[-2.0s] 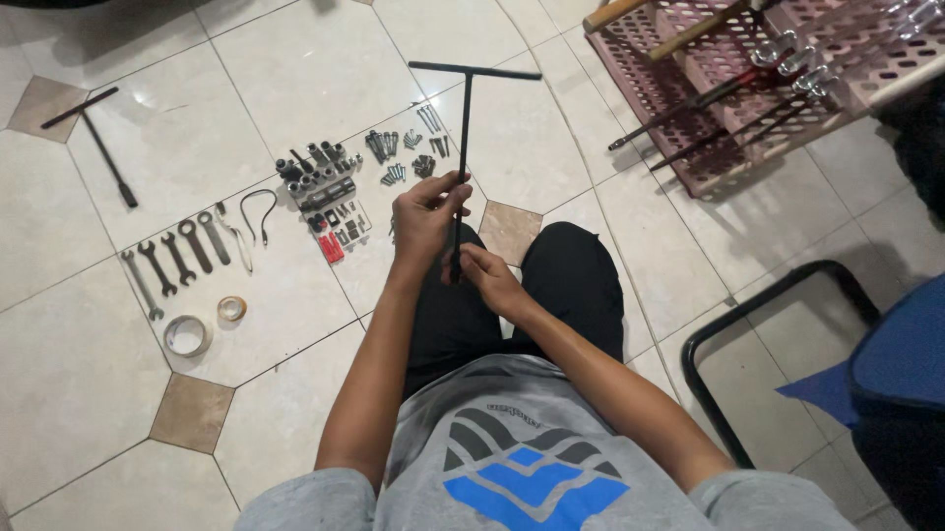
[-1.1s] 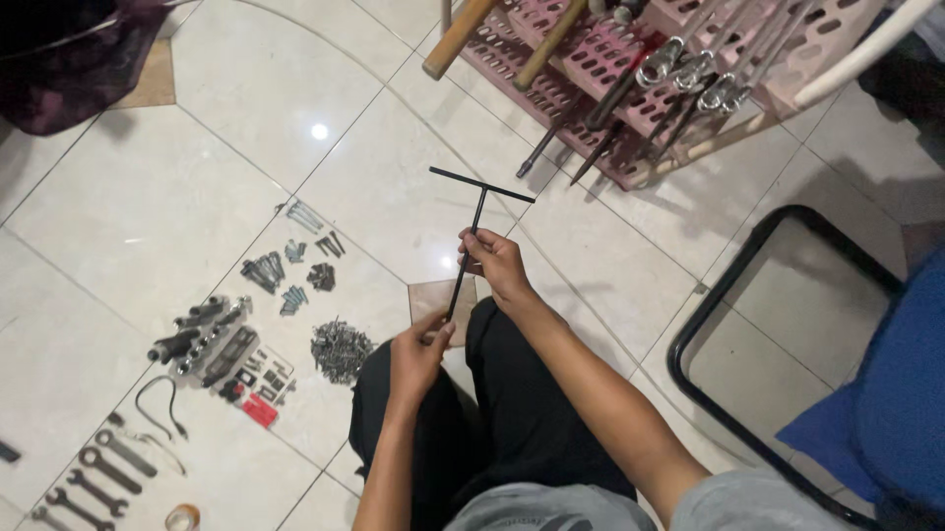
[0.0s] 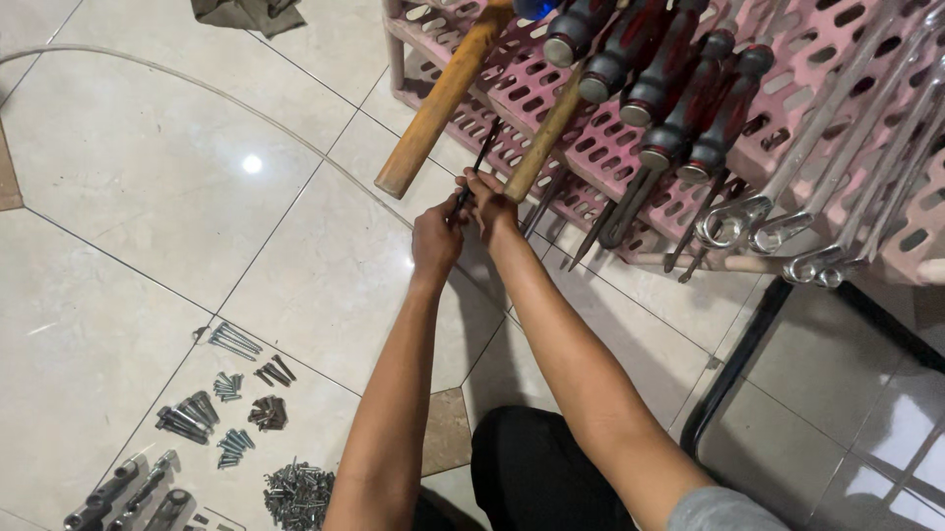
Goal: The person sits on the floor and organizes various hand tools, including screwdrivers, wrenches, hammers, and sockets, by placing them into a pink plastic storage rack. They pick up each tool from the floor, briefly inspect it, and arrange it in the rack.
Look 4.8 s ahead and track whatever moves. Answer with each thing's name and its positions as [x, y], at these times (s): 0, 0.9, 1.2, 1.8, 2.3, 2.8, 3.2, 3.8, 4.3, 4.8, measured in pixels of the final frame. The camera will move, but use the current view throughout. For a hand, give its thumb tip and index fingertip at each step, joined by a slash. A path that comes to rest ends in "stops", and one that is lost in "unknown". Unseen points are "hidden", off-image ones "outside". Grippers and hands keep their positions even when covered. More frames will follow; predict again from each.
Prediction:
left hand: [462, 210]/[461, 187] [469, 212]/[458, 204] [419, 356]/[416, 340] outside outside outside outside outside outside outside
right hand: [470, 174]/[465, 173] [483, 187]/[482, 184] [441, 332]/[432, 321] outside outside outside outside outside outside outside

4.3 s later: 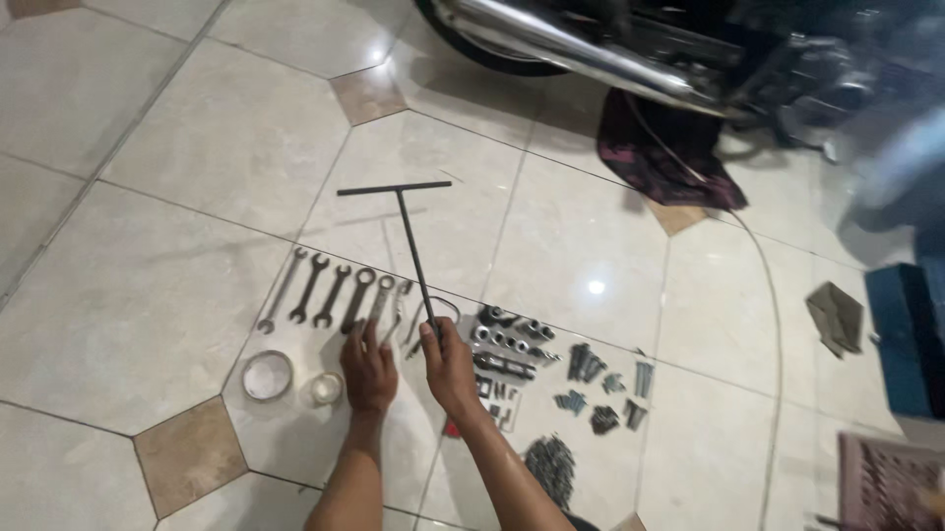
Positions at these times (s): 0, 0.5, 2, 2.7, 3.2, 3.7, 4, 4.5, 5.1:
larger black T-handle socket wrench: [416, 260] [514, 452] outside outside outside outside outside outside outside
left hand: [383, 342]/[369, 317] [469, 416]/[505, 397] outside outside outside outside outside outside [756, 517]/[765, 506]
right hand: [424, 326]/[427, 332] outside outside outside outside outside outside outside outside

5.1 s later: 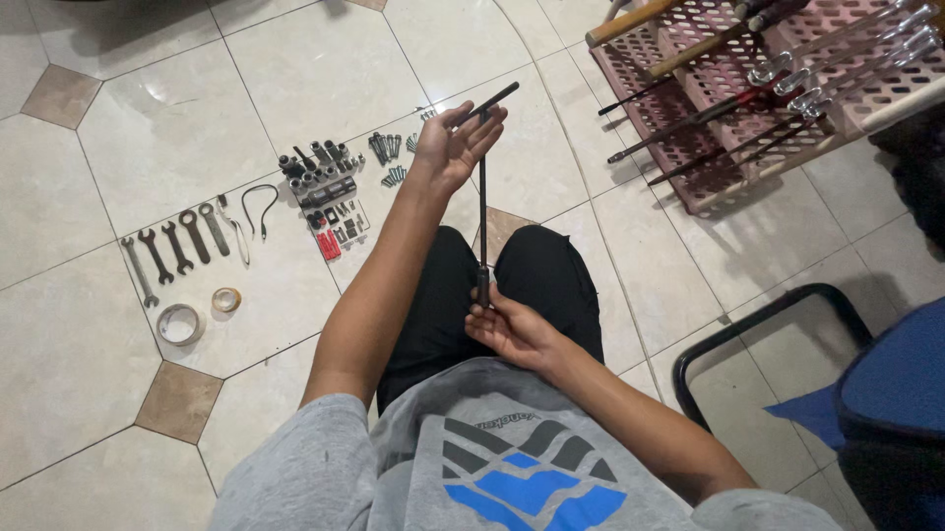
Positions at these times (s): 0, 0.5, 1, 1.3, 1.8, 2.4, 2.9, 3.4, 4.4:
larger black T-handle socket wrench: [483, 209] [506, 186] [500, 177] [499, 177] [505, 205] [515, 218] [501, 188] [529, 167] [596, 95]
left hand: [461, 109]/[478, 103] [436, 158]/[447, 136] [425, 142]/[435, 119] [438, 150]/[444, 133] [482, 209]/[495, 203] [454, 156]/[475, 130] [503, 199]/[510, 185] [504, 197]/[511, 198] [571, 99]/[579, 101]
right hand: [495, 287]/[477, 297] [579, 211]/[573, 209] [579, 217]/[580, 205] [546, 212]/[563, 189] [515, 206]/[525, 176] [559, 285]/[561, 266] [494, 277]/[496, 264] [526, 167]/[517, 172] [593, 89]/[596, 82]

